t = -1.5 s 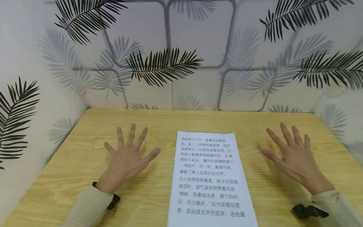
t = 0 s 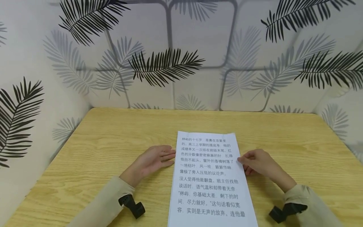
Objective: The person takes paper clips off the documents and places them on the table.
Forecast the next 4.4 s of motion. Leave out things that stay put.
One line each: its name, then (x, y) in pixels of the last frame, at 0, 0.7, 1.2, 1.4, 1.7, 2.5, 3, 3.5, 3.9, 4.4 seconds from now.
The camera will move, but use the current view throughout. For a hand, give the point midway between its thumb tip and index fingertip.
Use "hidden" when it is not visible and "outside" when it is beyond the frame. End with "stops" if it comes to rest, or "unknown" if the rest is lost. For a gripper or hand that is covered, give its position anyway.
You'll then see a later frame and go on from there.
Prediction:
stack of printed white documents: (209, 178) (212, 173) (208, 187) (210, 194) (213, 198) (210, 194) stops
small metal paper clip: hidden (183, 133) (183, 133) (183, 133) (183, 133) (183, 144) (183, 144) (183, 145) (180, 145) (180, 142)
left hand: (174, 145) (176, 143) (182, 141) (186, 147) (189, 152) (184, 147) (183, 147) (182, 148) (181, 147) (181, 145)
right hand: (235, 157) (233, 148) (238, 147) (234, 142) (205, 142) (184, 140) stops

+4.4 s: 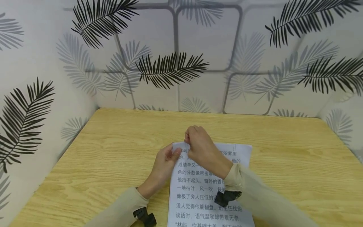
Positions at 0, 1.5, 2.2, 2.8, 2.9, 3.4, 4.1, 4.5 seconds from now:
small metal paper clip: (186, 141) (218, 124) (266, 135) (274, 145) (273, 146) (272, 155) (270, 155) hidden
right hand: (190, 141) (220, 123) (263, 132) (268, 142) (268, 143) (269, 149) (237, 130) (231, 139)

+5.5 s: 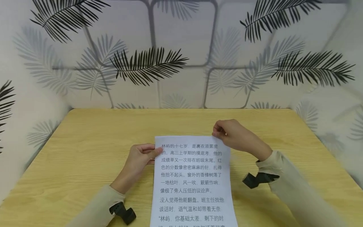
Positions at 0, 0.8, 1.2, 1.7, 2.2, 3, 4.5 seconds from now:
small metal paper clip: (214, 138) (215, 136) (215, 136) (216, 134) (216, 132) (243, 126) (253, 146)
right hand: (213, 133) (217, 135) (215, 133) (218, 132) (215, 128) (238, 124) (250, 141)

